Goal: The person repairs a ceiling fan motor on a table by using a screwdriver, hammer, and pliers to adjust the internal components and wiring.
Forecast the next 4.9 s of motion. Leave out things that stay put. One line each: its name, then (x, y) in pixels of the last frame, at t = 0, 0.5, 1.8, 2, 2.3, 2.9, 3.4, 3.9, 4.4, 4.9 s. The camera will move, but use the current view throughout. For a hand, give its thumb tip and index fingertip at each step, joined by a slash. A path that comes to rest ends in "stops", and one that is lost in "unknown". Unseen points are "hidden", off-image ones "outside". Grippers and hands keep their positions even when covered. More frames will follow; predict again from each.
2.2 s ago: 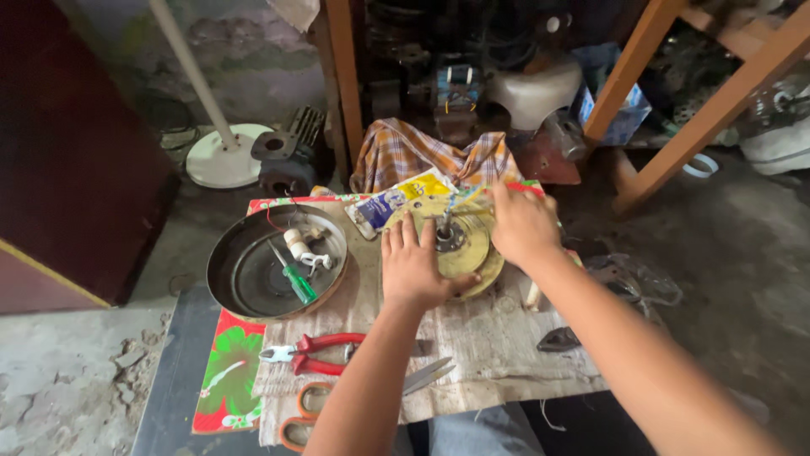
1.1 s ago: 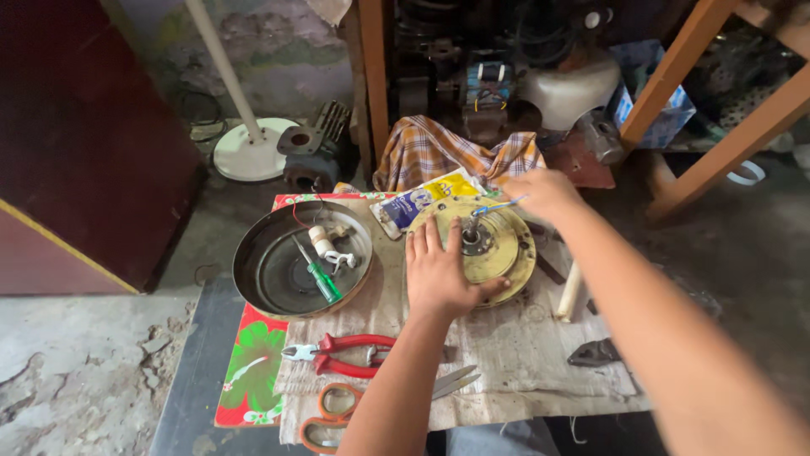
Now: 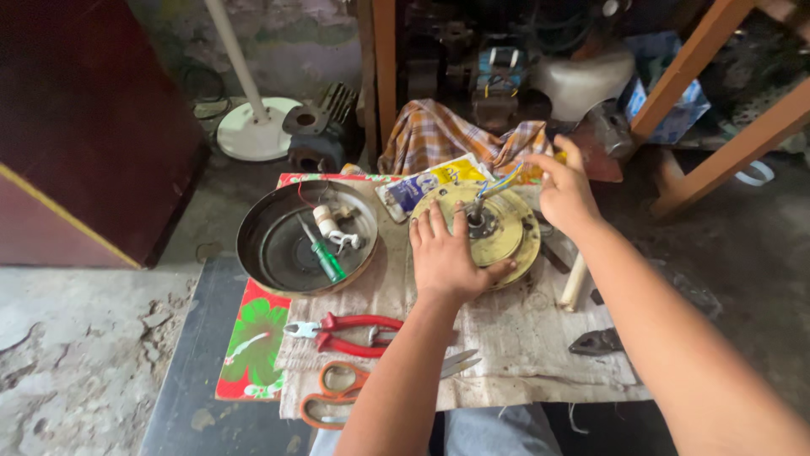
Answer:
yellow-handled screwdriver: (538, 171) (510, 163) (515, 176) (542, 212) (499, 264) (595, 237) (558, 203) stops
small brown sandpaper strip: (545, 216) (545, 216) (545, 216) (545, 216) (545, 216) (545, 216) (543, 213) (556, 180) (553, 174) (588, 124)
right hand: (549, 178)/(525, 158) (528, 189)/(518, 145) (541, 189)/(537, 170) (560, 227)/(561, 209) (494, 276)/(481, 286) (583, 265)/(578, 248) (544, 218)/(542, 202) (564, 198)/(572, 195) (562, 187)/(569, 190) (606, 133)/(596, 139)

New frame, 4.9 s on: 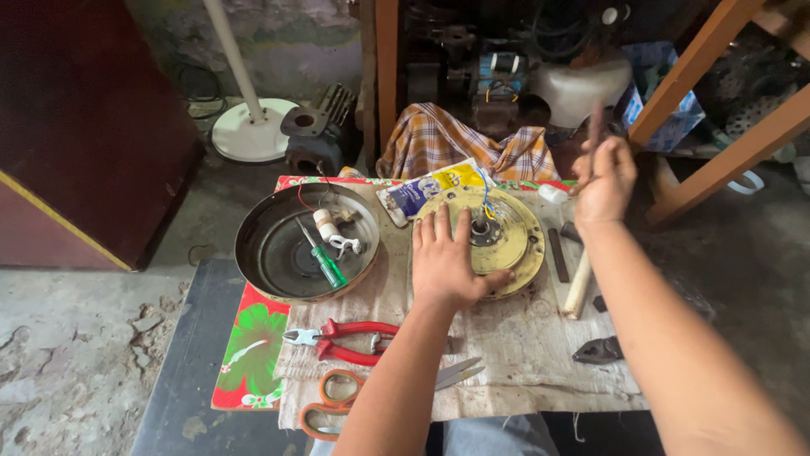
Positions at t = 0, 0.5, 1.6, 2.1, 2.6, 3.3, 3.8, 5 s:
small brown sandpaper strip: (595, 132) (582, 179) (501, 223) (499, 221) (502, 211) (502, 219) (512, 210) (529, 205)
right hand: (611, 141)/(601, 147) (582, 186)/(577, 183) (501, 219)/(500, 215) (501, 216)/(499, 213) (507, 216)/(505, 215) (500, 230)/(501, 213) (507, 238)/(499, 231) (505, 223)/(502, 218)

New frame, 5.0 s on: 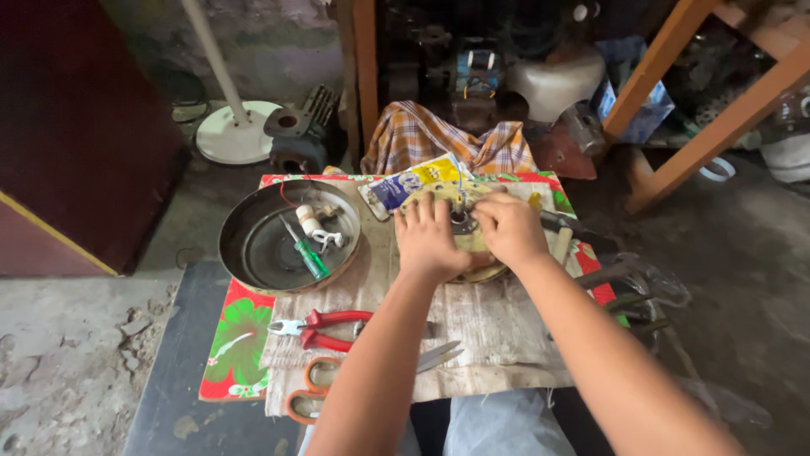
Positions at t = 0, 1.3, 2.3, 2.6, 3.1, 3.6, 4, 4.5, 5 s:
small brown sandpaper strip: (495, 195) (483, 215) (483, 211) (486, 209) (482, 202) stops
right hand: (478, 215)/(475, 211) (490, 228)/(478, 223) (492, 225)/(486, 216) (471, 235)/(476, 227) (473, 228)/(478, 221) (471, 225)/(476, 221) stops

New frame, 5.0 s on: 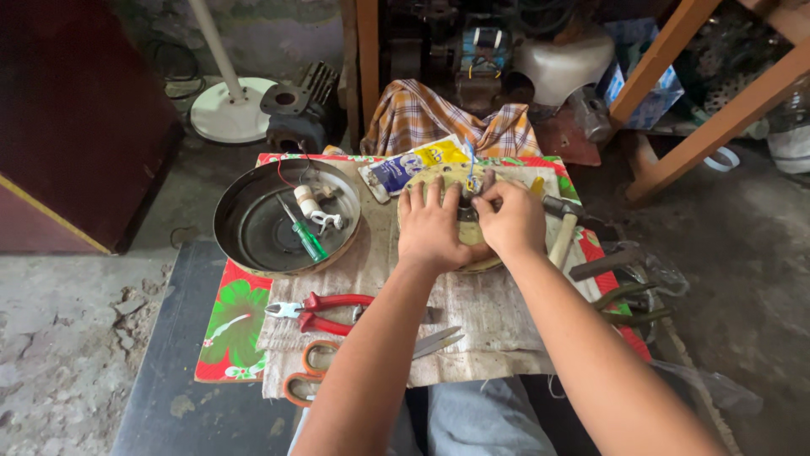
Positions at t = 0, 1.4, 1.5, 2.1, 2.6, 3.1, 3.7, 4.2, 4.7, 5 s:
yellow-handled screwdriver: (537, 187) (537, 187) (537, 187) (537, 187) (537, 187) (537, 187) (547, 176) (566, 141) (539, 213) (518, 245)
small brown sandpaper strip: (487, 182) (495, 184) (497, 182) (553, 193) hidden hidden (522, 191) stops
right hand: (477, 202)/(486, 204) (487, 188)/(497, 186) (489, 189)/(501, 187) (563, 207)/(568, 197) (540, 221)/(523, 195) (547, 216)/(530, 198) (552, 190)/(549, 171) (582, 150)/(581, 143) (547, 224)/(542, 203) (530, 267)/(523, 242)

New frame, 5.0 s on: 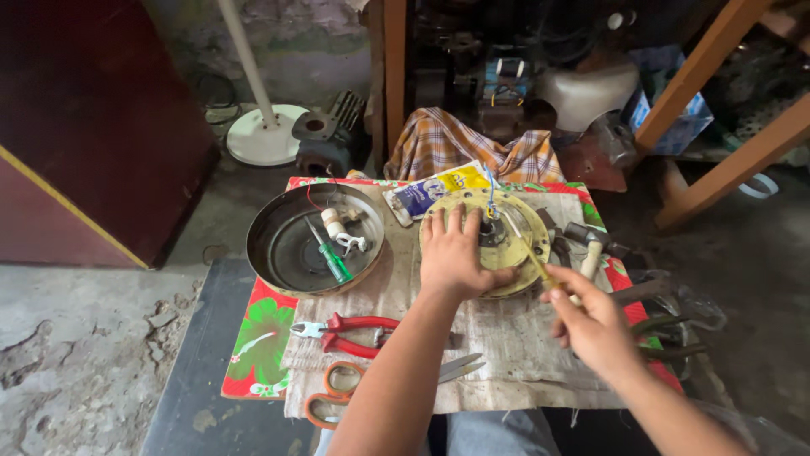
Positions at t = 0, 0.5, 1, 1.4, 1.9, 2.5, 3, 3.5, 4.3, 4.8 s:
yellow-handled screwdriver: (544, 274) (511, 283) (491, 286) (488, 264) (549, 197) (406, 182) (464, 154) (552, 244) (538, 244) (517, 198)
left hand: (514, 276)/(472, 206) (507, 275)/(474, 206) (492, 267)/(472, 209) (483, 252)/(477, 205) (518, 269)/(471, 205) (511, 275)/(473, 212) (518, 273)/(474, 204) (525, 268)/(459, 199) (524, 274)/(472, 191) (529, 257)/(461, 194)
right hand: (557, 295)/(549, 270) (524, 303)/(513, 285) (495, 279)/(486, 271) (487, 253)/(482, 243) (558, 176)/(583, 174) (415, 200)/(395, 183) (453, 160)/(458, 119) (555, 256)/(568, 259) (537, 256)/(553, 262) (534, 203)/(525, 189)

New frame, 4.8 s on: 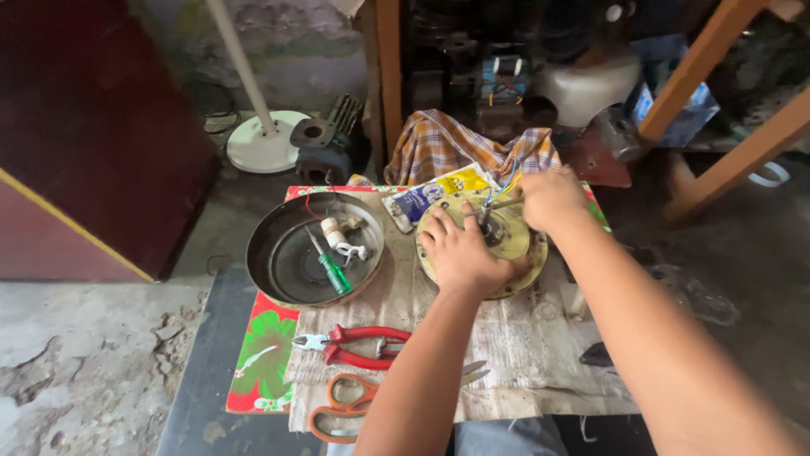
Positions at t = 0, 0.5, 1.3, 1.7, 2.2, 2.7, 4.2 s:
yellow-handled screwdriver: (514, 200) (526, 194) (519, 191) (530, 212) (525, 215) (509, 177) (521, 192)
left hand: (527, 263)/(456, 199) (522, 264)/(446, 197) (527, 264)/(451, 202) (521, 280)/(468, 207) (510, 295)/(471, 225) (506, 289)/(489, 234) (521, 274)/(459, 200)
right hand: (532, 205)/(522, 191) (543, 248)/(532, 200) (541, 256)/(545, 217) (534, 278)/(542, 232) (540, 280)/(541, 234) (533, 209)/(521, 175) (537, 259)/(539, 213)

